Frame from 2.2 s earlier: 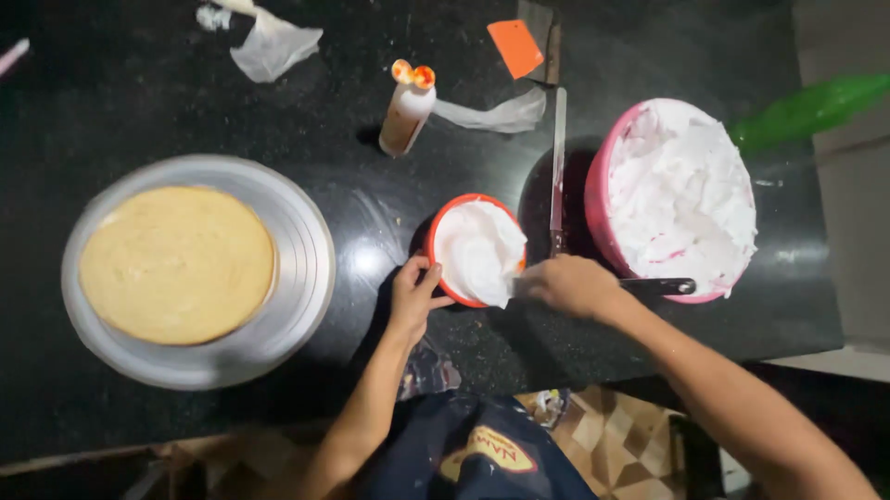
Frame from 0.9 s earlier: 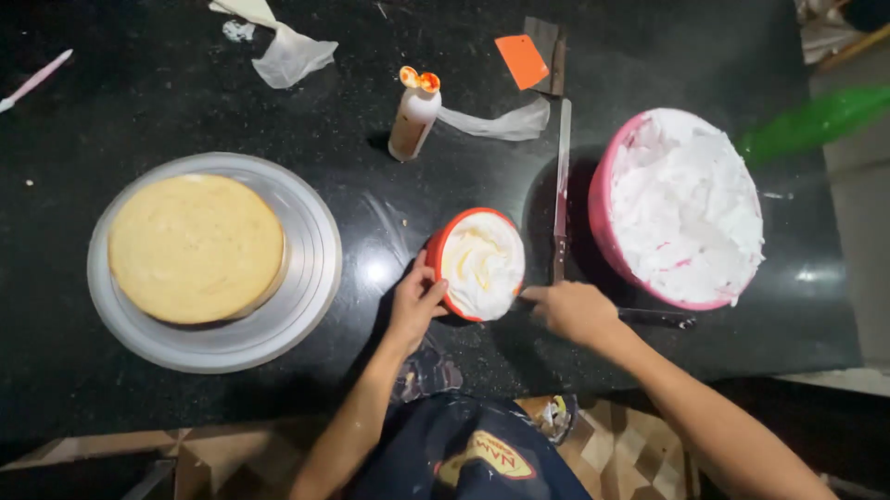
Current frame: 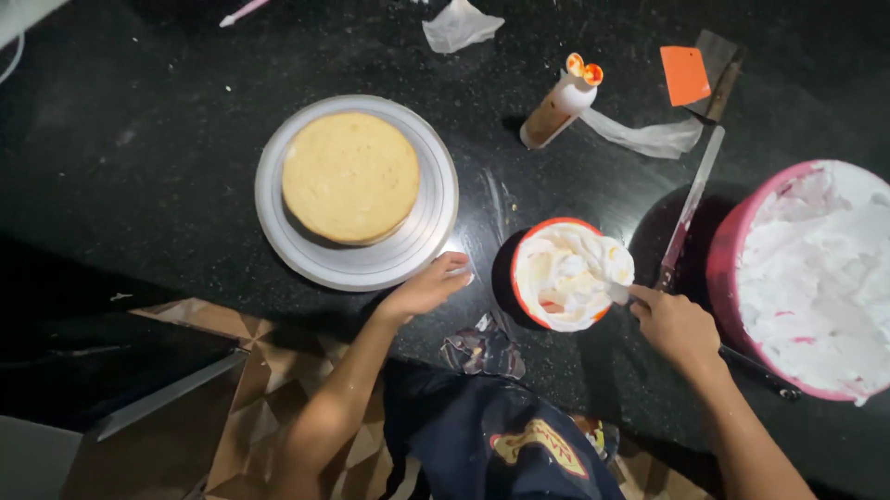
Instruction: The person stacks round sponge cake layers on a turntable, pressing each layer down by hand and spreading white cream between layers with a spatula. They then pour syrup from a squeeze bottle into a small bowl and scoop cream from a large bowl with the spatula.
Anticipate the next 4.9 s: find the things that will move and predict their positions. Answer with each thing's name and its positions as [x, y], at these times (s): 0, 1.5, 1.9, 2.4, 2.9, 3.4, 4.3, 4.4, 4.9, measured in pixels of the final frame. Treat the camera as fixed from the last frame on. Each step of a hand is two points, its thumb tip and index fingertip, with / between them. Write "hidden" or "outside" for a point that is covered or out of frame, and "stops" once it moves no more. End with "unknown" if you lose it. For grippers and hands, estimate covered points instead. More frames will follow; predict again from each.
small red bowl: [563, 275] [567, 268] [567, 271] [569, 272] [569, 272] [568, 274] [573, 275] [581, 278] [580, 273]
black-handled icing spatula: [661, 308] [637, 298] [642, 318] [644, 320] [644, 325] [652, 333] [641, 334] [666, 296] [672, 294]
left hand: [467, 279]/[467, 264] [533, 274]/[525, 279] [536, 282]/[531, 282] [541, 280]/[534, 280] [539, 278]/[534, 276] [535, 269]/[534, 255] [541, 279]/[534, 278] stops
right hand: [635, 309]/[633, 290] [615, 315]/[603, 297] [643, 294]/[637, 286] [654, 306]/[639, 286] [651, 303]/[651, 291] [653, 315]/[640, 295] [633, 328]/[626, 309] [630, 313]/[620, 295] [634, 311]/[632, 304]

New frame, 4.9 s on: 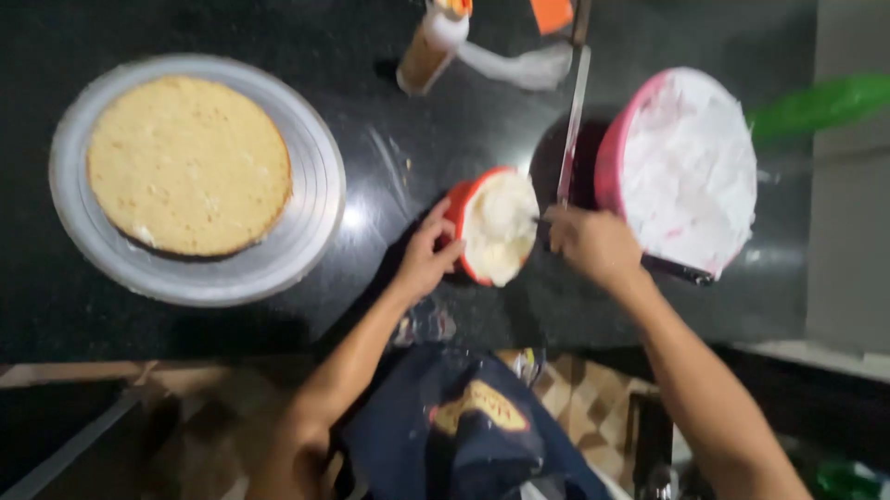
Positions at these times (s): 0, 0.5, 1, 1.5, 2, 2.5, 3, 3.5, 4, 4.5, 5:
small red bowl: [494, 226] [493, 236] [491, 225] [488, 231] [492, 246] [498, 229] [493, 233] [493, 237] [493, 230] [497, 232] [486, 221]
black-handled icing spatula: [580, 235] [582, 237] [550, 284] [555, 291] [600, 225] [568, 260] [558, 269] [556, 276] [563, 281] [562, 292] [549, 306]
right hand: [548, 258]/[545, 250] [560, 263]/[545, 245] [531, 286]/[527, 267] [544, 284]/[536, 268] [572, 231]/[550, 211] [542, 277]/[533, 259] [531, 282]/[523, 264] [534, 286]/[525, 264] [544, 286]/[535, 264] [536, 296]/[527, 273] [546, 304]/[529, 286]

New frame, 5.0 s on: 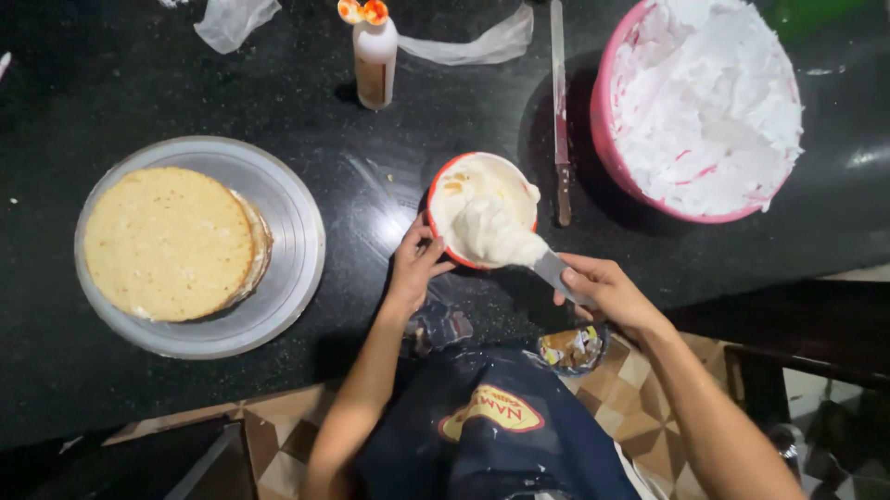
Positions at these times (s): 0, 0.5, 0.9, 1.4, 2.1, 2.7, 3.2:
small red bowl: [481, 210] [483, 211] [480, 208] [515, 214] stops
black-handled icing spatula: [567, 279] [563, 316] [538, 326] [586, 285] [563, 291] [552, 289] [583, 257]
squeeze bottle with orange-stained cap: [374, 60] [374, 60] [374, 60] [374, 60] [470, 53] [507, 96] [458, 103]
left hand: [443, 238]/[441, 238] [440, 243]/[441, 243] [440, 245]/[442, 241] [448, 253]/[443, 231] [470, 71]/[477, 37] [510, 119]/[523, 110] [467, 127]/[457, 91]
right hand: [563, 278]/[542, 264] [572, 340]/[556, 305] [534, 323]/[526, 316] [598, 298]/[592, 274] [566, 296]/[563, 279] [555, 293]/[548, 278] [587, 284]/[588, 255]

